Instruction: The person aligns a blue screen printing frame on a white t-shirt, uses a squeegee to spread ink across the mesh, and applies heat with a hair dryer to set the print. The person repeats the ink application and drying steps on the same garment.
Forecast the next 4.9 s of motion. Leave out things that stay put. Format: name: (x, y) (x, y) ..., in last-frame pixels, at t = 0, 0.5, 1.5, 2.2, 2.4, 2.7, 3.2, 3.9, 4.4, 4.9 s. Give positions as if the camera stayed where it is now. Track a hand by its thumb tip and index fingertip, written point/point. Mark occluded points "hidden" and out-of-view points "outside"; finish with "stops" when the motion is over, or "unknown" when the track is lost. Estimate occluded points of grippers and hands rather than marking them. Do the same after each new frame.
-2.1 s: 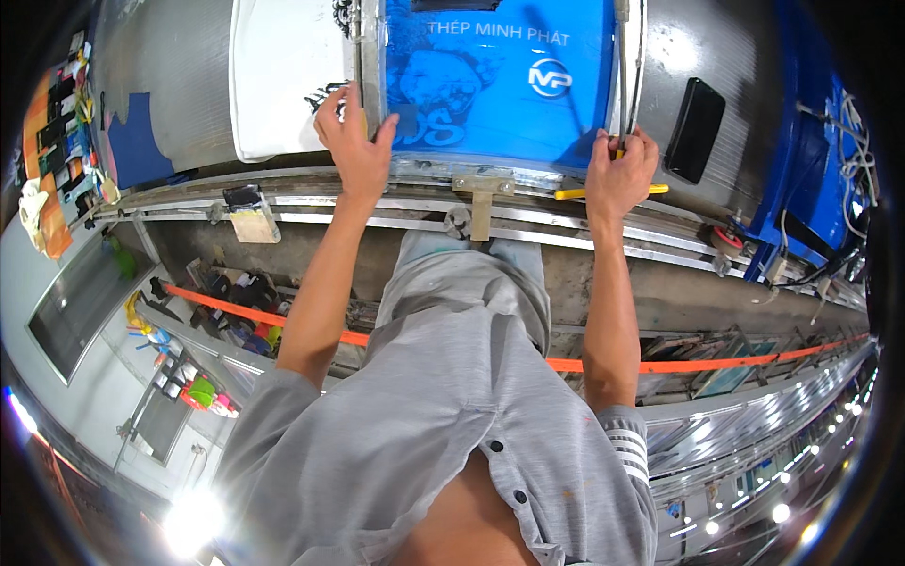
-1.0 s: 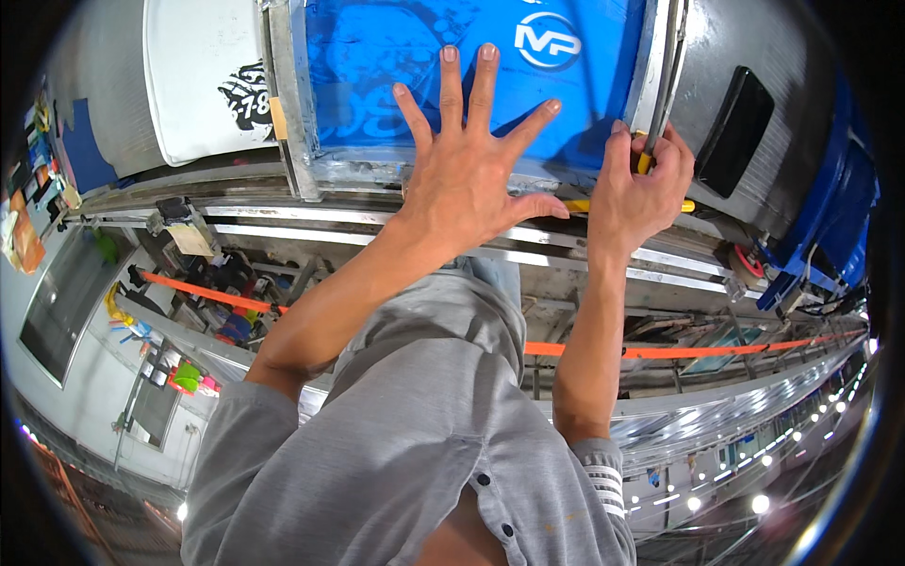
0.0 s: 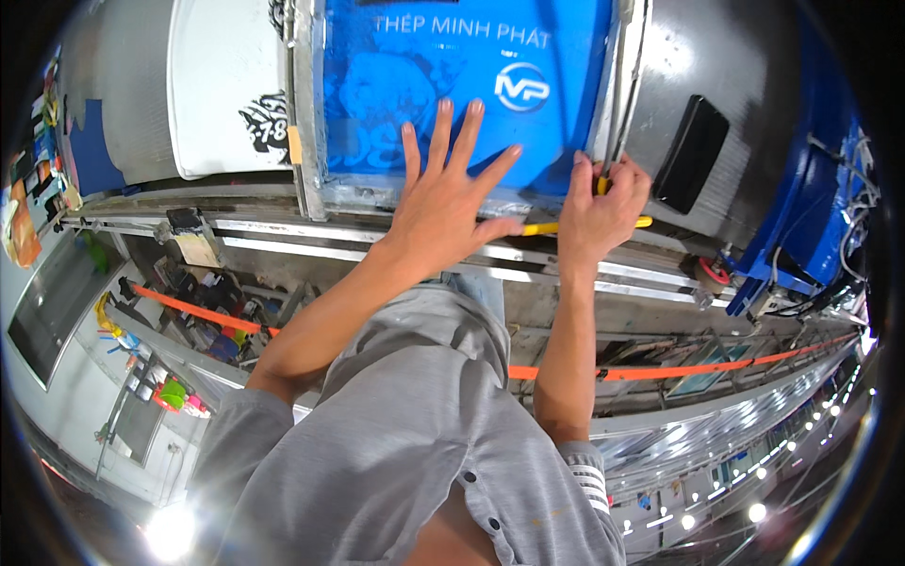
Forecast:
yellow-handled T-wrench: (607, 170) (606, 172) (614, 440) (572, 379) (524, 420) (530, 405) (508, 408) (482, 366) (469, 375) (498, 396)
left hand: (511, 230)/(515, 156) (493, 243)/(481, 160) (457, 242)/(459, 182) (457, 243)/(456, 183) (460, 245)/(458, 185) (463, 249)/(461, 183) (454, 248)/(453, 181) (450, 250)/(452, 178) (451, 229)/(455, 172) (460, 247)/(458, 181)
right hand: (581, 158)/(601, 169) (578, 162)/(596, 176) (616, 469)/(621, 413) (562, 398)/(577, 392) (521, 417)/(540, 398) (517, 392)/(519, 401) (517, 407)/(496, 409) (452, 369)/(448, 336) (497, 385)/(496, 369) (503, 397)/(496, 369)

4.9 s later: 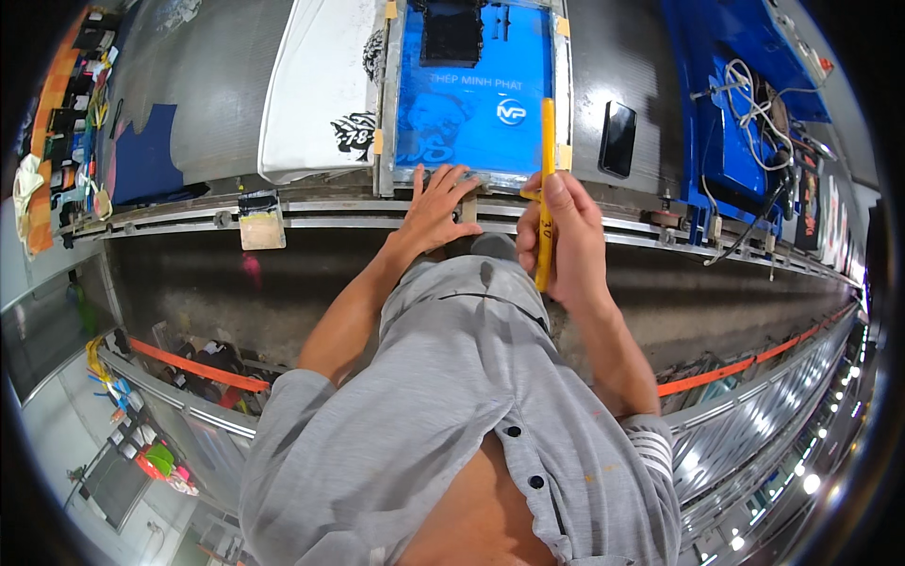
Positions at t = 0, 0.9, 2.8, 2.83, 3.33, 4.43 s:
yellow-handled T-wrench: (544, 198) (526, 220) (497, 171) (496, 170) (498, 186) (459, 206)
left hand: (481, 231)/(476, 181) (467, 209)/(462, 174) (495, 219)/(461, 157) (494, 219)/(460, 156) (492, 221)/(464, 157) (481, 231)/(454, 164)
right hand: (548, 185)/(538, 182) (555, 217)/(548, 207) (525, 147)/(511, 142) (521, 151)/(515, 134) (514, 179)/(504, 157) (476, 202)/(479, 180)

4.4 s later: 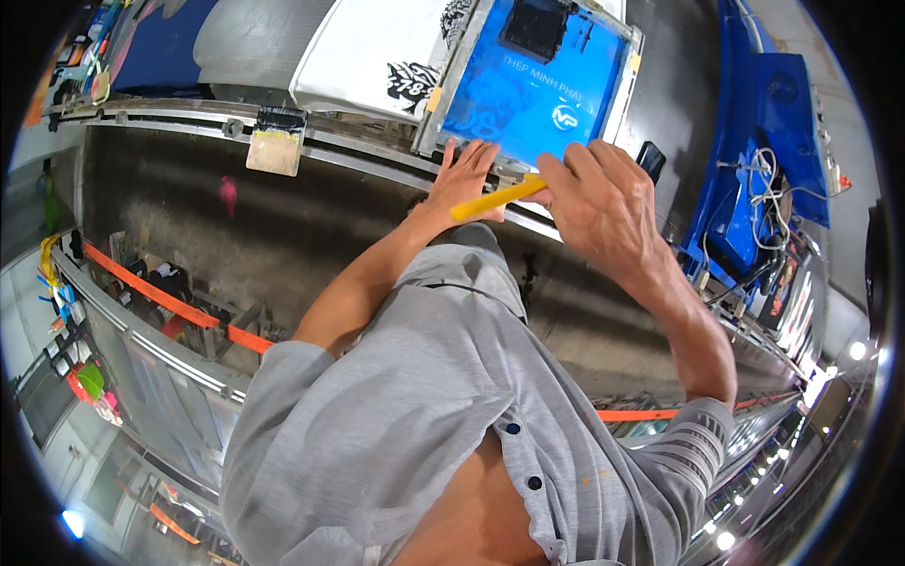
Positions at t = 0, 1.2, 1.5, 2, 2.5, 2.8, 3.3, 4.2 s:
yellow-handled T-wrench: (530, 187) (547, 214) (537, 165) (637, 213) (603, 214) (602, 221) (643, 231) (610, 142)
left hand: (499, 217)/(495, 146) (510, 117)/(537, 88) (503, 81)/(495, 43) (409, 139)/(415, 133) (620, 121)/(632, 105) (612, 137)/(634, 137) (509, 181)/(509, 157) (452, 75)/(432, 45)
right hand: (546, 188)/(558, 169) (547, 231)/(534, 212) (547, 193)/(545, 194) (617, 220)/(612, 226) (573, 218)/(568, 213) (577, 217)/(567, 211) (648, 283)/(622, 274) (594, 130)/(602, 136)

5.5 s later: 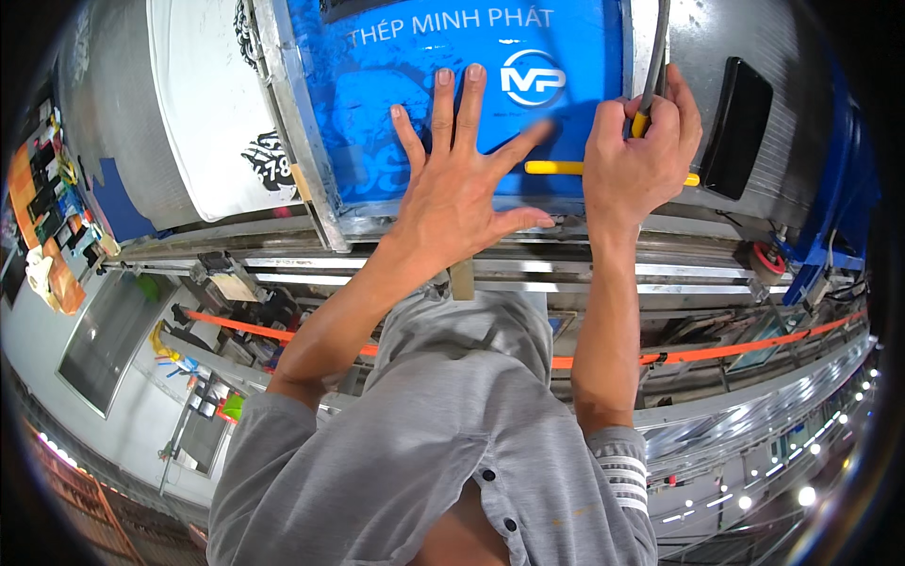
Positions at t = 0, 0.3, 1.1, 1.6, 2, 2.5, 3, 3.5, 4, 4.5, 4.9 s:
blue screen printing frame: (460, 57) (460, 57) (431, 33) (382, 52) (402, 32) (450, 16) (456, 30) (446, 45) (442, 61) stops
yellow-handled T-wrench: (646, 106) (645, 106) (501, 420) hidden (804, 179) (637, 72) (653, 108) (629, 104) (633, 114) stops
left hand: (542, 220)/(543, 127) (544, 217)/(545, 128) (338, 202)/(336, 180) (303, 203)/(287, 142) (317, 193)/(306, 144) (346, 156)/(305, 142) (339, 151)/(298, 132) (345, 157)/(287, 136) (542, 233)/(540, 139) unknown
right hand: (624, 102)/(638, 103) (625, 103)/(638, 104) (538, 520)/(565, 458) outside (729, 284)/(762, 253) (617, 87)/(636, 92) (627, 108)/(644, 118) (616, 108)/(631, 114) stops

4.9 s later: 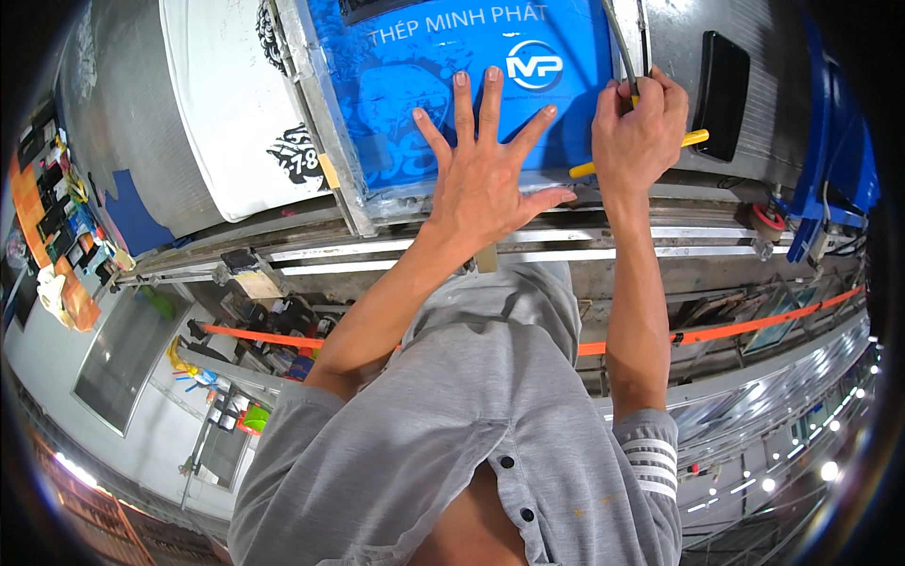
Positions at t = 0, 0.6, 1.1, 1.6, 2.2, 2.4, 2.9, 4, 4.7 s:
blue screen printing frame: (460, 50) (476, 21) (433, 32) (445, 8) (473, 12) (477, 19) (471, 30) (470, 50) (470, 50)
yellow-handled T-wrench: (633, 89) (601, 166) hidden (665, 26) (630, 60) (642, 67) (635, 89) (634, 104) (647, 111)
left hand: (562, 197)/(550, 112) (390, 173)/(384, 189) (332, 175)/(321, 127) (361, 164)/(345, 126) (380, 121)/(323, 110) (367, 115)/(326, 99) (357, 124)/(319, 105) (576, 206)/(552, 111) unknown
right hand: (615, 87)/(629, 92) (623, 195)/(635, 172) outside/(442, 530) (650, 86)/(703, 94) (621, 74)/(637, 78) (632, 77)/(646, 81) (622, 92)/(636, 97) (617, 99)/(631, 103) (619, 98)/(634, 110)

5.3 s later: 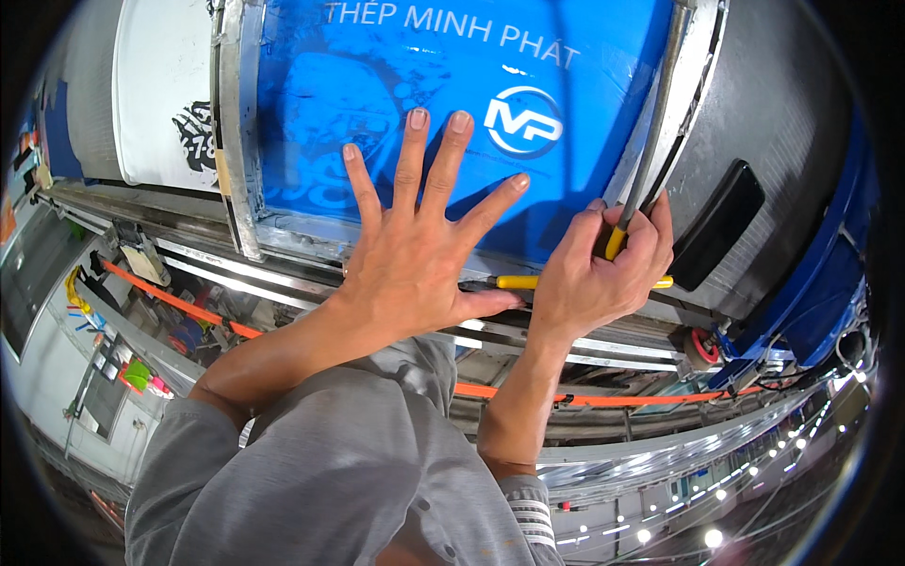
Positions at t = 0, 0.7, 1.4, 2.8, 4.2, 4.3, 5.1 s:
yellow-handled T-wrench: (625, 219) (631, 220) (634, 215) (733, 386) hidden hidden hidden
black smartphone: (717, 225) (717, 225) (717, 225) (717, 225) (730, 226) (725, 239) (515, 407)
left hand: (496, 301)/(524, 186) (551, 288)/(555, 160) (573, 257)/(564, 139) (207, 289)/(202, 259) (378, 358)/(385, 320) (382, 366)/(391, 323) (515, 333)/(521, 322)
right hand: (604, 209)/(617, 215) (604, 217)/(619, 219) (602, 219)/(619, 219) (713, 297)/(699, 269) (701, 220)/(698, 215) (702, 241)/(699, 222) (546, 404)/(514, 384)

